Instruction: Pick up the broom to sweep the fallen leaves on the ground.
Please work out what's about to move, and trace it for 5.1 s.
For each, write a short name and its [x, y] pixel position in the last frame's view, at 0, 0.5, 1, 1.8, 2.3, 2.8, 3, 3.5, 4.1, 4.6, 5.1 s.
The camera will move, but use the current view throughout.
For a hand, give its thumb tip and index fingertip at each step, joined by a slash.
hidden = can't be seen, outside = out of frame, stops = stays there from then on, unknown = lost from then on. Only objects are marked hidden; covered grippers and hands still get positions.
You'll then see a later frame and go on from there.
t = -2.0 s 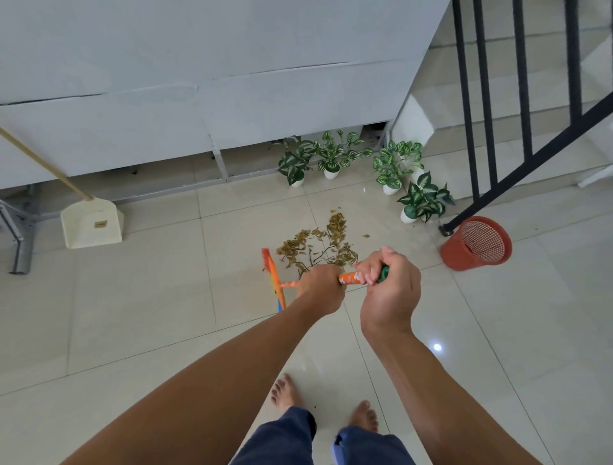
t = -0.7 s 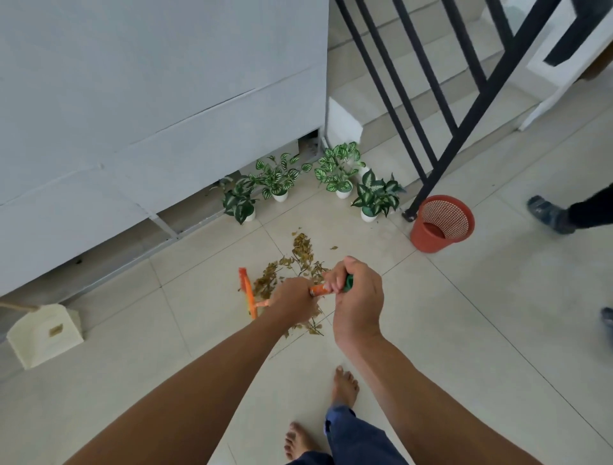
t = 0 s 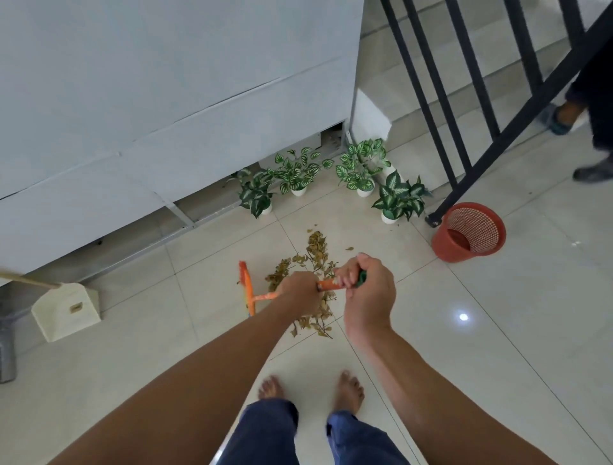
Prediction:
orange broom: [268, 296] [267, 264] [258, 234] [312, 264] [322, 242] [311, 227] [321, 240] [327, 238] [436, 404] [426, 436] [369, 443]
pile of dry leaves: [310, 268] [283, 250] [275, 279] [279, 281] [289, 269] [295, 285] [297, 288] [294, 297] [380, 427] [394, 452] [339, 455]
left hand: [311, 288]/[310, 299] [322, 270]/[315, 280] [304, 259]/[292, 263] [315, 272]/[302, 269] [321, 245]/[311, 247] [356, 275]/[347, 268] [349, 284]/[336, 281] [372, 286]/[358, 282] [474, 418]/[462, 427] [463, 436]/[454, 446] [410, 434]/[404, 454]
right hand: [357, 259]/[354, 282] [353, 237]/[339, 257] [322, 240]/[299, 253] [332, 254]/[307, 264] [341, 233]/[322, 241] [397, 274]/[375, 282] [373, 284]/[352, 292] [413, 291]/[385, 310] outside outside outside

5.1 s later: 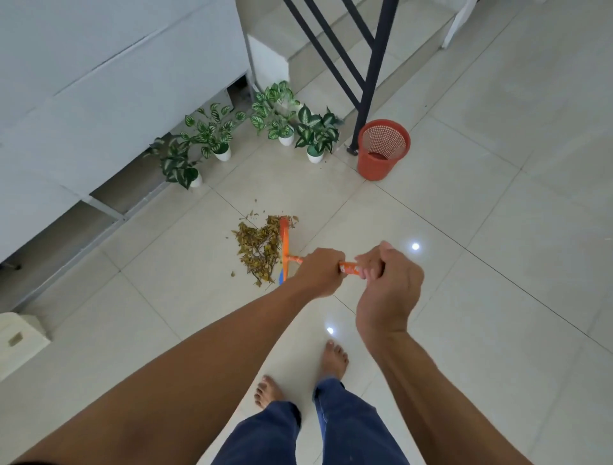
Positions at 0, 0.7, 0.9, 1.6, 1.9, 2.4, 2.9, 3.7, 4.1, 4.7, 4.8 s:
orange broom: [297, 260] [133, 348] [169, 341] [253, 215] [272, 206] [256, 204] [240, 200] [185, 199] [168, 204] [201, 153] [215, 156]
pile of dry leaves: [260, 248] [256, 240] [256, 240] [256, 240] [259, 197] [255, 187] [245, 194] [204, 196] [215, 192] [238, 199] [242, 199]
left hand: [341, 266]/[336, 276] [208, 291]/[209, 301] [224, 292]/[226, 301] [282, 195]/[290, 200] [296, 194]/[303, 196] [282, 190]/[290, 194] [280, 196]/[281, 201] [251, 198]/[239, 204] [227, 210]/[219, 214] [264, 177]/[252, 180] [266, 184]/[255, 187]
right hand: [381, 248]/[375, 281] [182, 255]/[205, 287] [204, 255]/[223, 276] [283, 120]/[306, 130] [293, 125]/[317, 136] [289, 111]/[315, 124] [279, 133]/[296, 155] [238, 142]/[234, 158] [224, 158]/[218, 175] [275, 126]/[268, 137] [276, 139]/[273, 155]

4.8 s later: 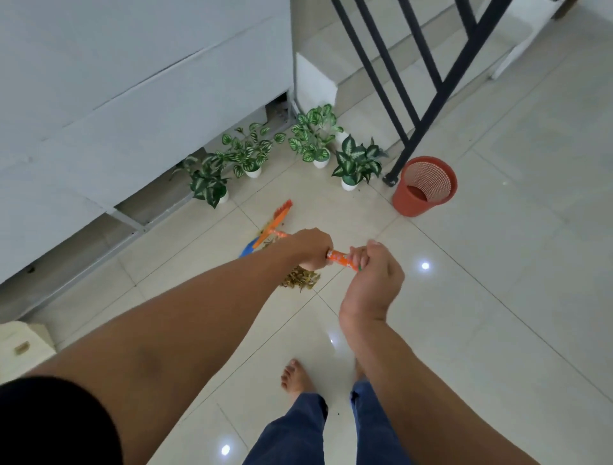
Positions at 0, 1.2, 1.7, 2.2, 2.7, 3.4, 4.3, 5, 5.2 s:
orange broom: [282, 235] [354, 235] [388, 251] [403, 239] [395, 246] [380, 239] [363, 287] [329, 308] [314, 309]
pile of dry leaves: [301, 277] [308, 258] [284, 267] stops
left hand: [326, 256]/[316, 262] [394, 252]/[395, 258] [414, 264]/[409, 275] [424, 251]/[426, 262] [416, 248]/[418, 260] [398, 243]/[404, 249] [395, 300]/[390, 306] [376, 321]/[366, 329] [366, 312]/[357, 323]
right hand: [372, 245]/[370, 270] [520, 249]/[526, 291] [450, 243]/[468, 274] [484, 232]/[497, 271] [486, 227]/[485, 265] [455, 216]/[483, 247] [442, 296]/[454, 344] [427, 328]/[425, 376] [419, 316]/[418, 359]

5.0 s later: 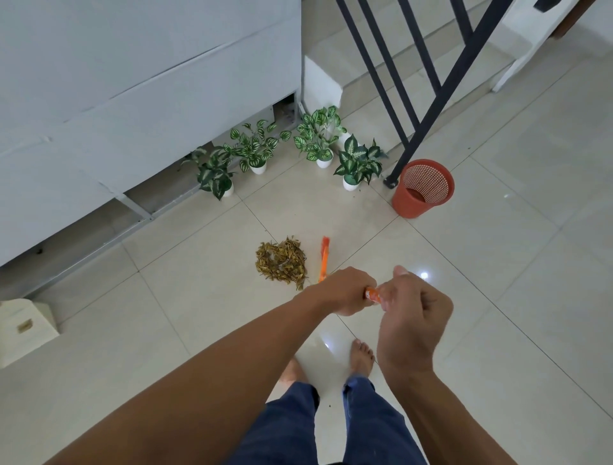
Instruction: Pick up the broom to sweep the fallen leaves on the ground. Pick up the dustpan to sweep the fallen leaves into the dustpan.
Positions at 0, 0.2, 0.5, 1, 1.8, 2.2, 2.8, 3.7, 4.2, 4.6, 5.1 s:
orange broom: [323, 271] [309, 271] [322, 276] [387, 310] [205, 429] outside outside outside outside outside outside
cream long-handled dustpan: [23, 328] [23, 328] [23, 328] [23, 328] [23, 328] [23, 328] [23, 328] [23, 328] outside outside outside
left hand: [366, 293]/[356, 298] [358, 285]/[348, 291] [370, 288]/[360, 296] [408, 303]/[405, 315] [268, 351]/[267, 378] [106, 389]/[87, 423] outside outside outside outside outside
right hand: [406, 277]/[402, 316] [400, 267]/[397, 304] [419, 272]/[415, 314] [498, 302]/[508, 357] [261, 419]/[304, 434] outside outside outside outside outside outside

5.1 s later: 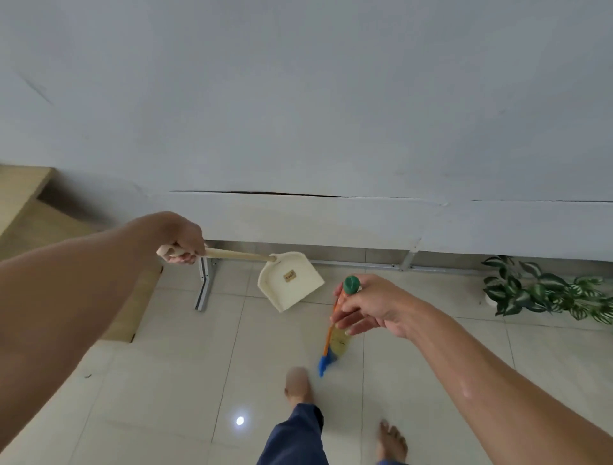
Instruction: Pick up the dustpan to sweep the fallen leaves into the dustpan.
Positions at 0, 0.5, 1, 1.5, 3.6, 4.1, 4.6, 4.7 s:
orange broom: [337, 309] [434, 426] outside outside outside outside outside outside
cream long-handled dustpan: [289, 279] [360, 346] outside outside outside outside outside outside
left hand: [197, 255]/[191, 263] [266, 396]/[267, 404] outside outside outside unknown
right hand: [346, 309]/[337, 300] [461, 443]/[466, 452] outside outside outside outside outside outside

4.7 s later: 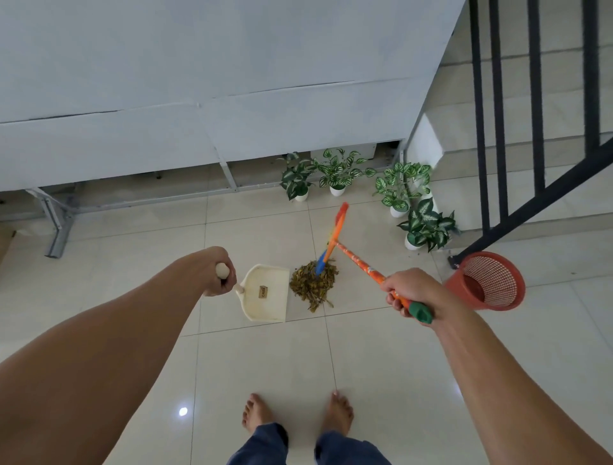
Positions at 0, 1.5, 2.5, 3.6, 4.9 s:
orange broom: [362, 265] [342, 288] [300, 290] [309, 309] [267, 310]
pile of dry leaves: [313, 283] [313, 283] [313, 283] [313, 283] [262, 284]
left hand: [228, 278]/[229, 274] [225, 326]/[248, 335] unknown
right hand: [387, 291]/[380, 290] [378, 307]/[376, 309] [324, 322]/[325, 319] [323, 345]/[324, 349] [280, 356]/[279, 352]

